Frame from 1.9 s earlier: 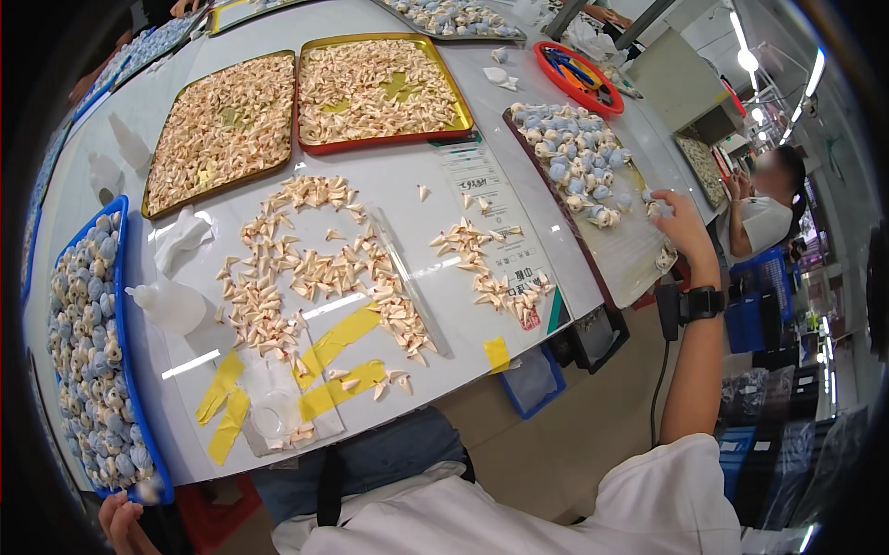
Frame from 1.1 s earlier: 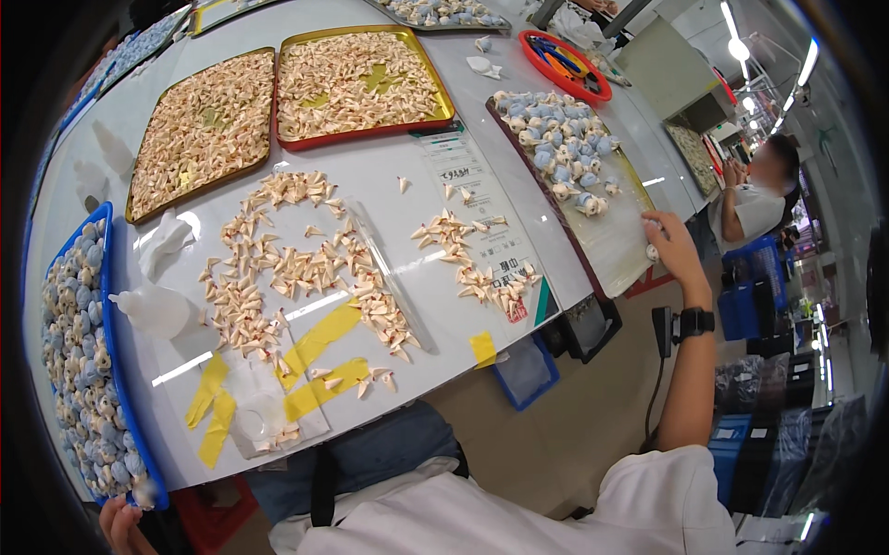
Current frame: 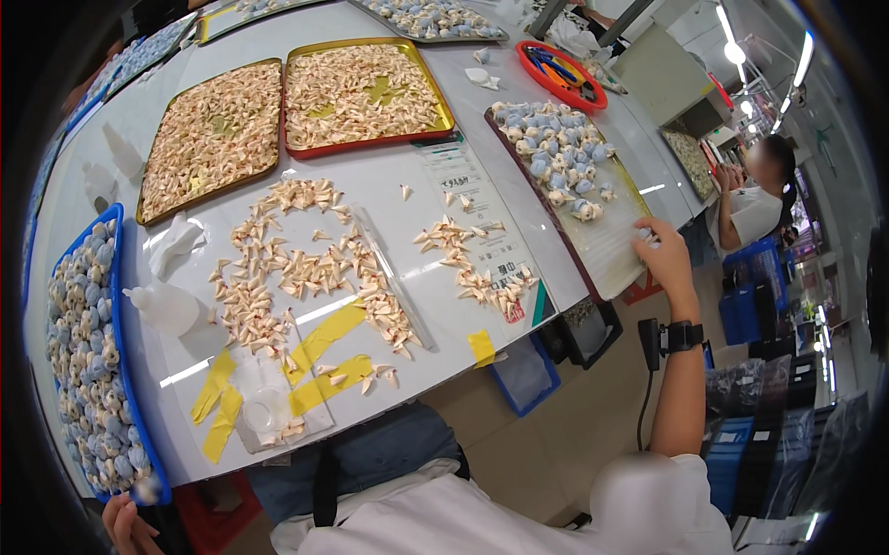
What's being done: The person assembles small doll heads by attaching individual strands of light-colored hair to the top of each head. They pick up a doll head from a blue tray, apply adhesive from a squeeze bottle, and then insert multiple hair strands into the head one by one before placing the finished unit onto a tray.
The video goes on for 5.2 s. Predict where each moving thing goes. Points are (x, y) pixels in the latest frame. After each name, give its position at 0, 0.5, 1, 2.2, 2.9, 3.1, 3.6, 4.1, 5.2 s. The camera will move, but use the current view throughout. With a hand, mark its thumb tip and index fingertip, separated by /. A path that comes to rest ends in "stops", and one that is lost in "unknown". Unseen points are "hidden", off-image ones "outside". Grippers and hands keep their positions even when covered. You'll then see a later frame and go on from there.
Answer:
blue-haired doll head: (647, 247) (616, 264) (616, 264) (606, 261) (619, 186) hidden hidden hidden hidden
blue-haired doll head: (649, 236) (619, 212) (615, 210) hidden hidden hidden hidden hidden hidden
blue-haired doll head: hidden (639, 222) (616, 232) hidden hidden hidden hidden hidden hidden
left hand: (126, 513)/(127, 501) (126, 512)/(127, 500) (126, 516)/(126, 503) (125, 504)/(126, 495) (128, 515)/(127, 504) (128, 517)/(127, 506) (119, 457)/(85, 417) (86, 425)/(80, 401) (241, 530)/(205, 503)
right hand: (638, 240)/(644, 226) (617, 223)/(619, 205) (629, 206)/(623, 178) (608, 264)/(607, 252) (618, 195)/(612, 174) (609, 188)/(603, 173) (627, 223)/(621, 188) (515, 273)/(499, 242) (467, 224)/(458, 212)

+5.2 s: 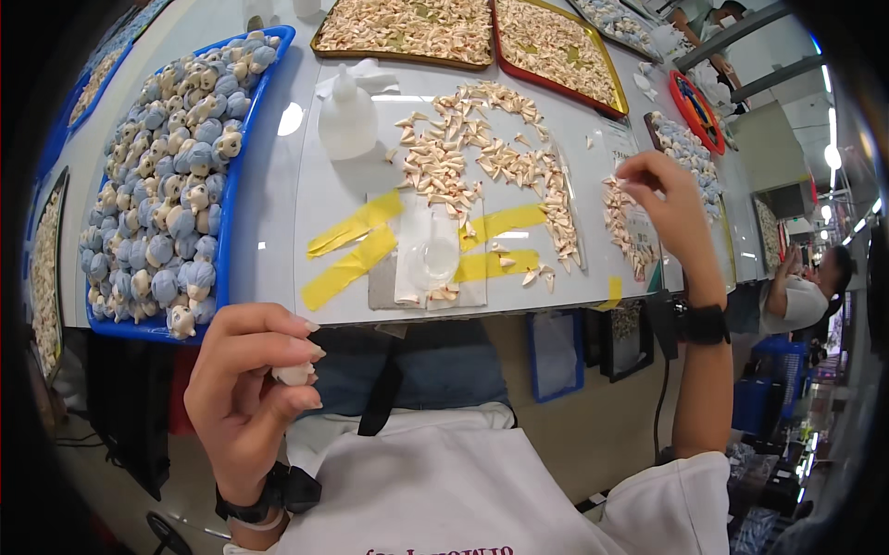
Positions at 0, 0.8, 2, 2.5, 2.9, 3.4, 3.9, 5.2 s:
blue-haired doll head: (293, 372) (327, 395) (367, 323) (371, 341) (375, 356) (401, 356) (414, 369) (349, 346)
small cream pointed piece with red tip: hidden (630, 184) (604, 285) (503, 260) (453, 268) (429, 384) (420, 368) hidden
left hand: (325, 396)/(297, 347) (354, 423)/(330, 379) (382, 367)/(370, 305) (384, 397)/(386, 357) (390, 384)/(392, 335) (420, 405)/(401, 333) (438, 394)/(408, 331) (385, 395)/(346, 317)
right hand: (631, 191)/(628, 179) (639, 189)/(640, 184) (628, 277)/(630, 257) (507, 266)/(522, 238) (486, 259)/(475, 241) (427, 385)/(449, 361) (462, 343)/(448, 340) (569, 235)/(554, 197)

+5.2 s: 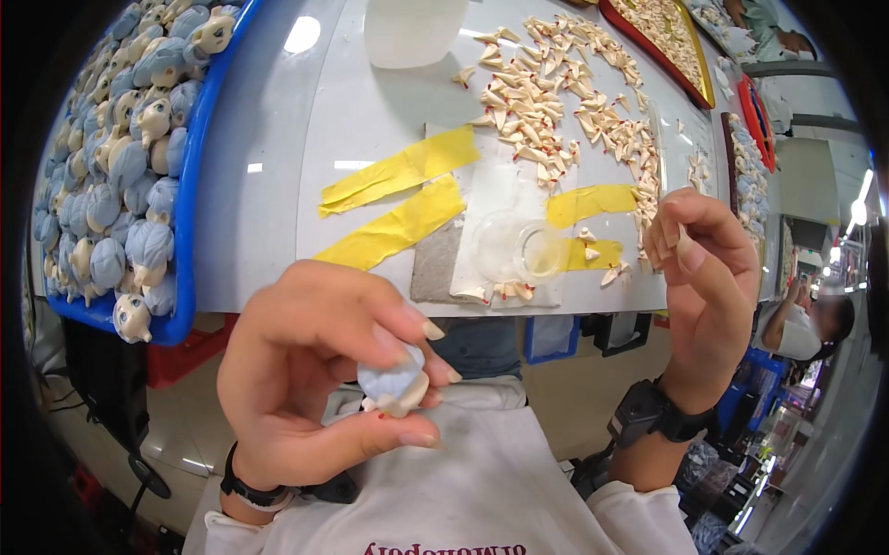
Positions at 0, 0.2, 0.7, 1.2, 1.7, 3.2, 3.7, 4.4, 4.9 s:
blue-haired doll head: (393, 380) (415, 376) (421, 365) (423, 361) (478, 382) hidden hidden hidden hidden
small cream pointed piece with red tip: (681, 236) (670, 250) (683, 276) (561, 249) (525, 393) hidden hidden hidden hidden
left hand: (445, 450)/(391, 335) (455, 443)/(407, 339) (446, 446)/(401, 386) (446, 472)/(421, 353) (509, 450)/(455, 316) (58, 226)/(57, 190) (90, 183)/(93, 139) unknown
right hand: (683, 249)/(673, 194) (668, 273)/(678, 226) (667, 291)/(690, 263) (600, 250)/(598, 247) (520, 386)/(557, 391) (732, 248)/(738, 221) (723, 226)/(724, 220) (765, 264)/(761, 252) (672, 243)/(681, 222)

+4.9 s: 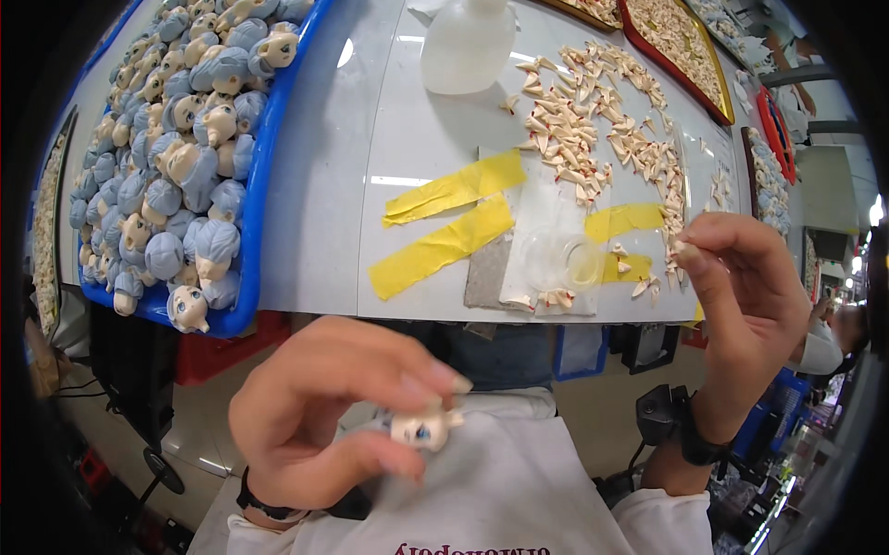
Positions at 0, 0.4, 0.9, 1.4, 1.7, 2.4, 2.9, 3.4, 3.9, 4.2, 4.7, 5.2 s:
blue-haired doll head: (420, 426) (439, 362) (483, 374) (544, 407) (535, 418) (420, 352) (388, 347) (365, 350) (374, 358) (413, 338) (428, 364) (485, 362)
small cream pointed piece with red tip: (678, 248) (579, 271) (670, 353) (619, 440) (557, 430) (425, 376) (393, 371) (371, 371) (379, 378) (407, 359) hidden hidden
small cream pointed piece with red tip: hidden hidden hidden hidden hidden hidden hidden hidden hidden (712, 263) (618, 259) (621, 297)
left hand: (429, 471)/(416, 399) (459, 415)/(413, 325) (516, 417)/(475, 321) (554, 465)/(536, 371) (531, 443)/(531, 389) (496, 442)/(377, 296) (453, 407)/(362, 299) (422, 397)/(346, 310) (424, 412)/(363, 320) (478, 399)/(399, 279) (473, 433)/(422, 357) (519, 434)/(472, 311)
right hand: (694, 255)/(702, 235) (617, 267)/(621, 251) (671, 357)/(696, 330) (618, 463)/(648, 405) (550, 417)/(591, 420) (642, 194)/(644, 170) (668, 191)/(670, 187) (675, 230)/(676, 206) (683, 215)/(683, 197) (720, 272)/(728, 252) (640, 270)/(652, 251) (609, 311)/(633, 295)

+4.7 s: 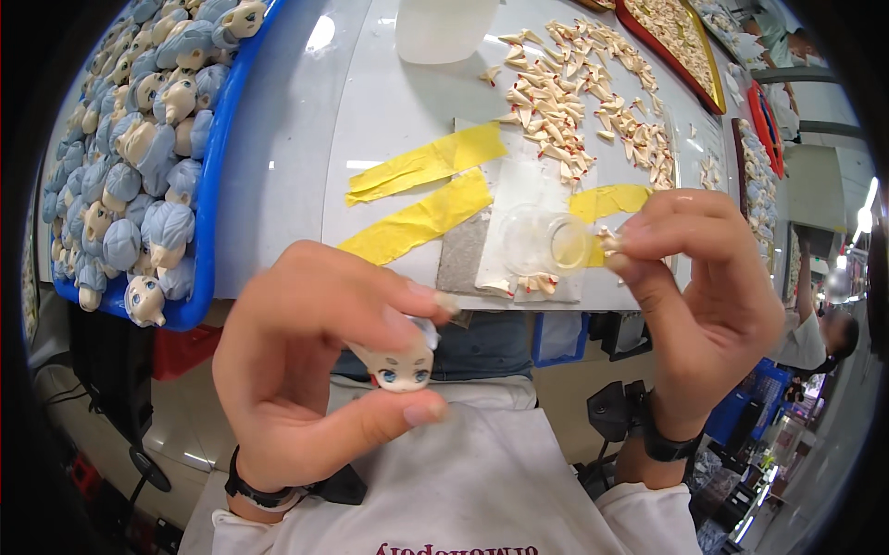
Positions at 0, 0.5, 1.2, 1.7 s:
blue-haired doll head: (399, 357) (464, 355) (490, 385) (757, 261)
small cream pointed piece with red tip: (608, 243) (615, 284) (526, 388) hidden
left hand: (451, 434)/(392, 349) (502, 435)/(449, 297) (512, 449)/(476, 333) (113, 257)/(100, 178)
right hand: (631, 255)/(647, 235) (601, 298)/(628, 282) (532, 440)/(587, 357) (756, 259)/(756, 244)

